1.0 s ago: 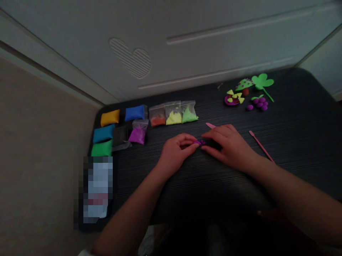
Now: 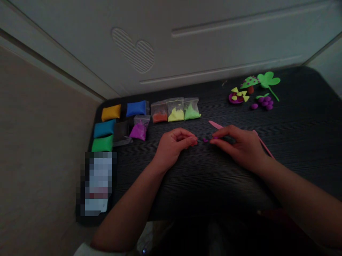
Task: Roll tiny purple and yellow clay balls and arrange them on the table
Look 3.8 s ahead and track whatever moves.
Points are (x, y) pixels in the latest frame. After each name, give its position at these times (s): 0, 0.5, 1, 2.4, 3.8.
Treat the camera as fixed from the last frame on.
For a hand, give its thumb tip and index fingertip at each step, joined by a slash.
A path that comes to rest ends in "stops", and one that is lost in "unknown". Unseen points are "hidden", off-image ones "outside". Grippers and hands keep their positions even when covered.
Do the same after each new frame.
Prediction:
small purple clay ball: (194, 141) (191, 134) hidden hidden (169, 90)
tiny purple clay bit: hidden (206, 137) hidden hidden (203, 126)
left hand: (197, 139)/(194, 138) (195, 136)/(197, 130) (196, 138)/(197, 134) (177, 128)/(184, 125) (134, 44)/outside
right hand: (214, 142)/(213, 138) (215, 141)/(207, 137) (217, 139)/(209, 136) (213, 138)/(210, 129) (181, 92)/(172, 92)

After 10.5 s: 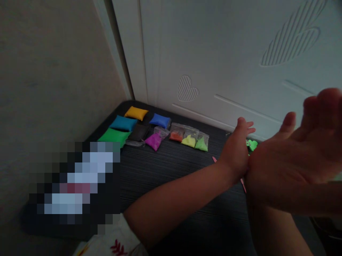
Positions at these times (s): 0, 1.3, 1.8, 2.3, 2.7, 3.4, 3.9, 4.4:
small purple clay ball: hidden (250, 170) (252, 169) (251, 166) (244, 164) (231, 150) (211, 164) (204, 166)
left hand: (240, 119)/(256, 123) (243, 122)/(258, 127) (246, 123)/(258, 124) (243, 124)/(257, 125) (236, 123)/(255, 130) (219, 129)/(248, 132) (214, 144)/(220, 154) (208, 159)/(197, 165)

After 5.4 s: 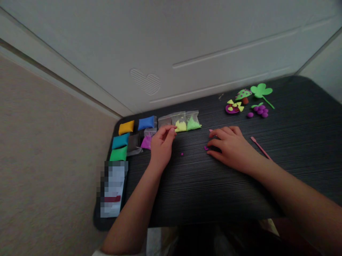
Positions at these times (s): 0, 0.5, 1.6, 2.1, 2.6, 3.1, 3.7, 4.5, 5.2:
small purple clay lump: (206, 149) (203, 149) (195, 148) (199, 151) (206, 149) hidden hidden (212, 143) (210, 143)
left hand: (174, 130)/(176, 128) (192, 152)/(196, 145) (193, 151)/(196, 147) (198, 154)/(201, 151) (168, 138)/(171, 136) (172, 139)/(174, 138) stops
right hand: (211, 151)/(210, 147) (207, 151)/(205, 149) (208, 150)/(204, 147) (205, 156)/(195, 148) (206, 154)/(207, 151) (214, 146)/(206, 138) (212, 145)/(207, 142) (211, 147)/(211, 144) (213, 145)/(208, 144)

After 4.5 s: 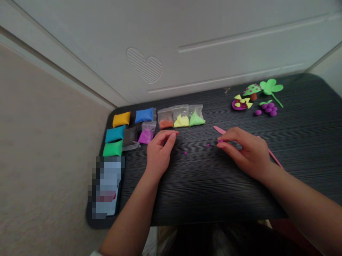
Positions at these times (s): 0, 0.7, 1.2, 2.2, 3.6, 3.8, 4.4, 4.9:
right hand: (219, 146)/(219, 143) (222, 144)/(216, 143) (222, 144)/(217, 144) (220, 145)/(215, 142) (222, 144)/(216, 137) (219, 146)/(217, 142) (217, 146)/(216, 141) (215, 150)/(222, 146)

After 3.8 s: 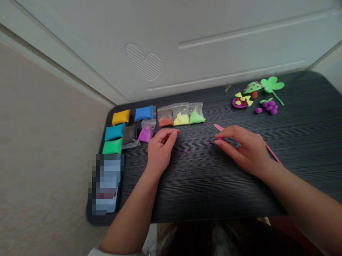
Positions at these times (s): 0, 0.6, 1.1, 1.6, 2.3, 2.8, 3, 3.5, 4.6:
right hand: (219, 144)/(217, 139) (217, 143)/(216, 139) (215, 147)/(222, 144) (219, 146)/(223, 144) (220, 144)/(216, 138) (221, 146)/(221, 144) (222, 144)/(215, 138) (220, 145)/(219, 146) (222, 142)/(219, 142)

